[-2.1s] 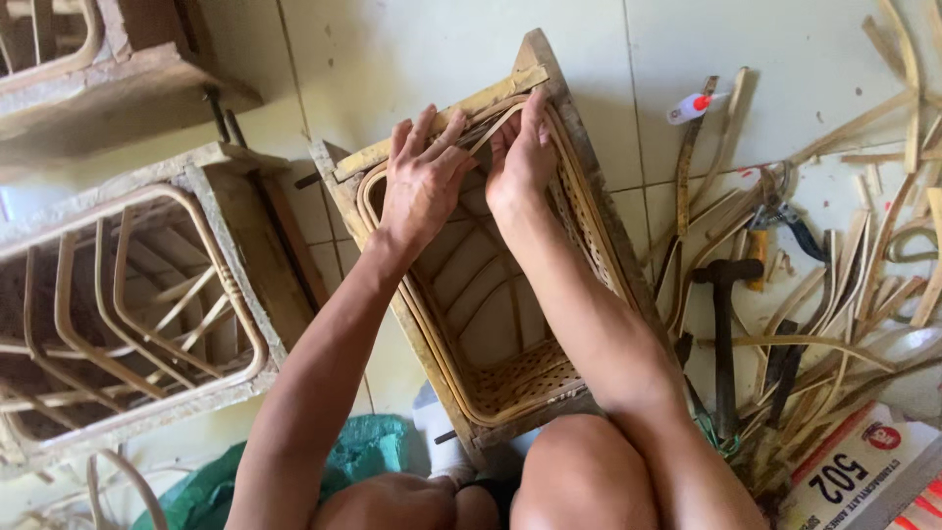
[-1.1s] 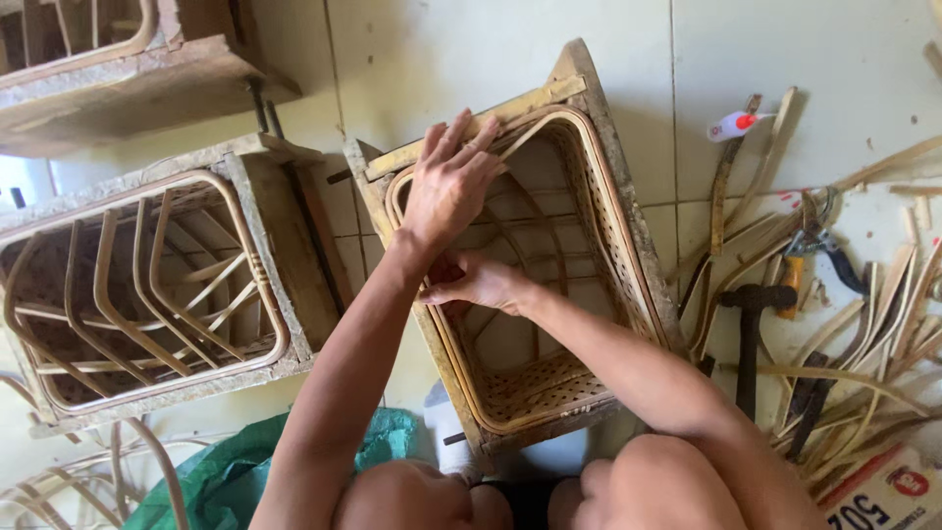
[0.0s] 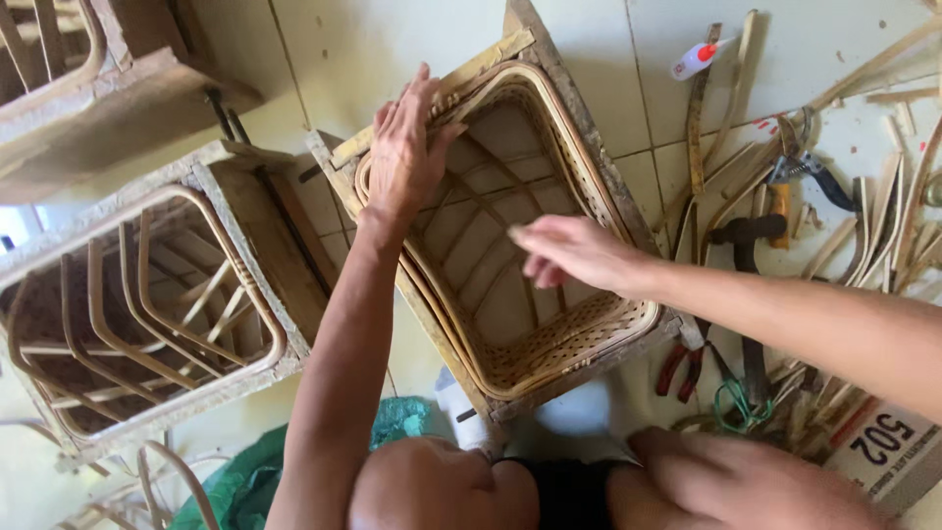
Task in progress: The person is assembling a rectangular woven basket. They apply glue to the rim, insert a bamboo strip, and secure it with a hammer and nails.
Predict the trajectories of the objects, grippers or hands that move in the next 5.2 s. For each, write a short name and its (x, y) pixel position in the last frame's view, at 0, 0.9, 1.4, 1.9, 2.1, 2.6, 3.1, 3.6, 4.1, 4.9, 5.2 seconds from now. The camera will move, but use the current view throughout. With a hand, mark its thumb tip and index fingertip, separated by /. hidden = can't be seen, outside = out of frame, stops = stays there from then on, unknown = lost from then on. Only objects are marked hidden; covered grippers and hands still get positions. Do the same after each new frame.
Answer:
curved bamboo strip: hidden hidden hidden hidden hidden (803, 130) (803, 130) (803, 130) (743, 167) (621, 242) (625, 244)
left hand: (457, 130)/(437, 90) (456, 129)/(443, 94) (441, 120)/(446, 96) (448, 126)/(450, 112) (449, 132)/(451, 116) (452, 143)/(451, 124) (454, 142)/(452, 121) (454, 145)/(452, 121) (448, 141)/(450, 115) (453, 142)/(458, 115) (451, 144)/(458, 119)
right hand: (519, 232)/(512, 247) (593, 178)/(562, 167) (594, 187)/(558, 172) unknown

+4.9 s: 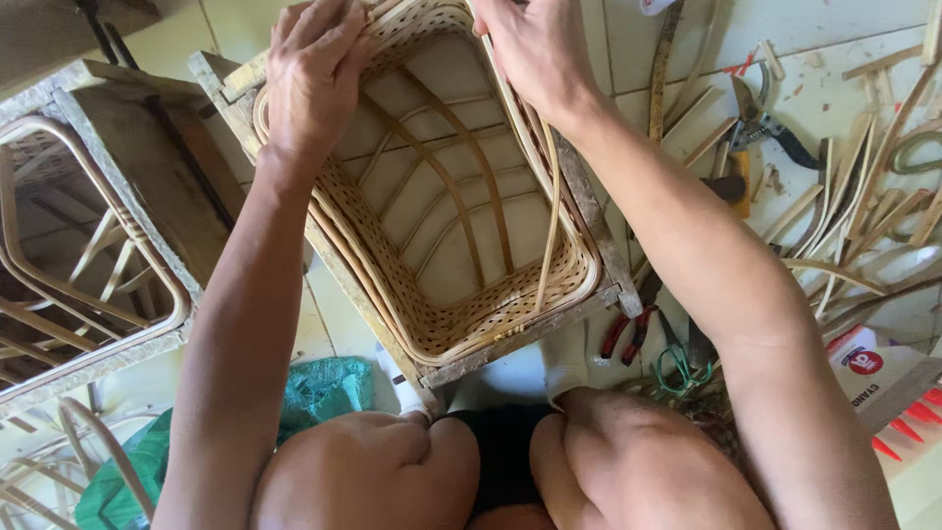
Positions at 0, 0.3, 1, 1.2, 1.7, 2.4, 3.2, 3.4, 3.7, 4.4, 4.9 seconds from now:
woven basket in wooden mold frame: (430, 177) (430, 177) (430, 177) (430, 177) (430, 177) (453, 170) (456, 180) (477, 175) (447, 179) (435, 193) (442, 186)
curved bamboo strip: (553, 162) (557, 165) (531, 159) (537, 166) (543, 172) (533, 129) (497, 102) stops
hammer with dark handle: (724, 191) (724, 191) (724, 191) (724, 191) (724, 191) (724, 191) (724, 191) (724, 191) (724, 191) (573, 149) (328, 122)
left hand: (361, 42)/(362, 4) (359, 45)/(363, 9) (375, 39)/outside (375, 44)/(396, 5) (359, 48)/outside (526, 135)/(508, 107) (356, 87)/(305, 85) (349, 128)/(301, 131) (302, 181)/(277, 191) (321, 144)/(215, 87) (319, 142)/(230, 90)
right hand: outside/(473, 11) outside/(472, 21) (406, 50)/(401, 25) (407, 61)/(401, 40) (427, 68)/(429, 19) (575, 195)/(590, 166) (615, 304)/(614, 294) (657, 247)/(666, 217) (690, 241)/(713, 219) (570, 182)/(564, 159) (309, 133)/(332, 126)

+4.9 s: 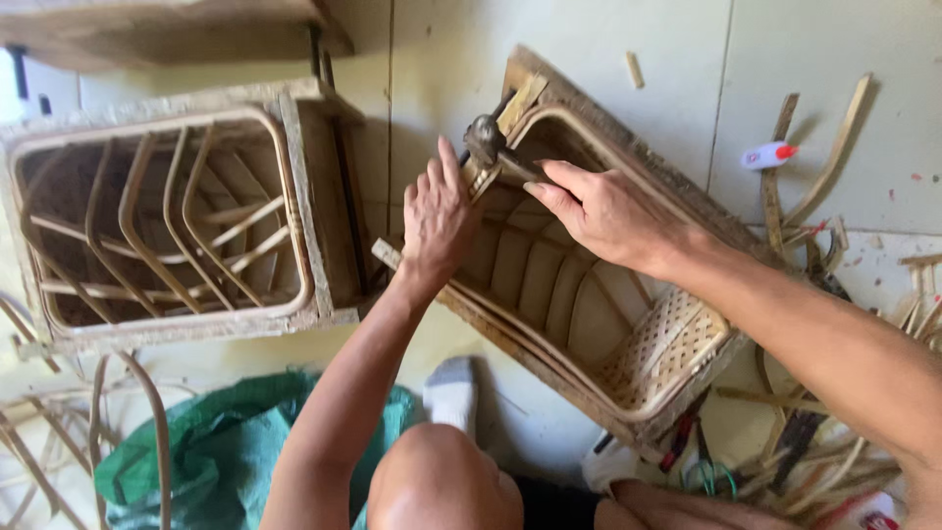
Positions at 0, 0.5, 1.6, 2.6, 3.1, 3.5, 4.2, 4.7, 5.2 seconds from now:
woven basket in wooden mold frame: (567, 258) (571, 262) (579, 258) (619, 258) (605, 242) (600, 272) (575, 282) (586, 281) (560, 280)
hammer with dark handle: (552, 184) (579, 146) (617, 150) (502, 295) (537, 326) (723, 308) (542, 342) (833, 329) (800, 315)
left hand: (483, 197)/(438, 142) (485, 192)/(451, 184) (486, 194)/(450, 197) (510, 204)/(486, 188) (496, 199)/(478, 189) (478, 242)/(452, 244) (456, 288)/(435, 277) (664, 247)/(663, 166) (655, 202)/(639, 180)
right hand: (541, 188)/(547, 187) (571, 152)/(568, 164) (603, 135)/(611, 159) (505, 309)/(496, 272) (539, 345)/(529, 305) (723, 332)/(706, 337) (551, 316)/(524, 325) (811, 328)/(799, 335) (789, 325)/(780, 328)

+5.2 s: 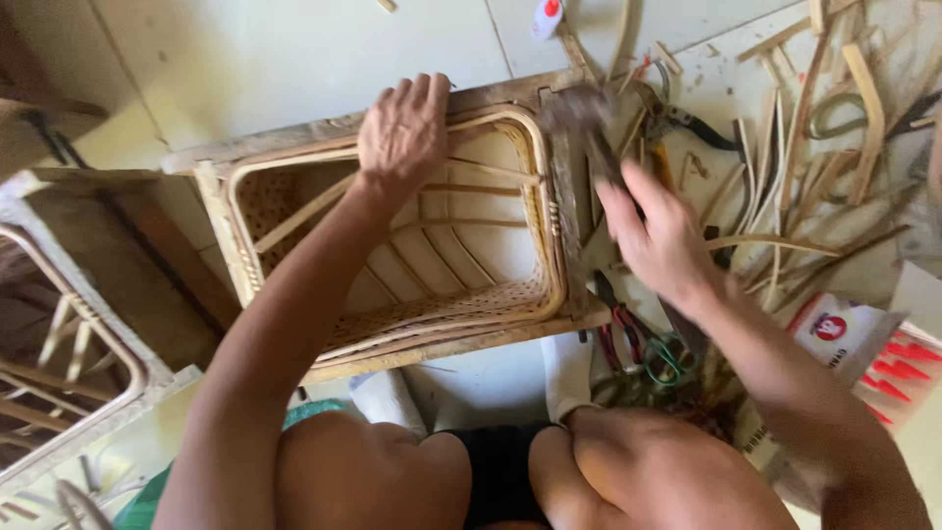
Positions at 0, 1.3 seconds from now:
woven basket in wooden mold frame: (397, 236) (420, 238)
hammer with dark handle: (621, 184) (678, 268)
left hand: (458, 108)/(437, 88) (356, 165)/(309, 103)
right hand: (608, 202)/(608, 206) (667, 290)/(687, 267)

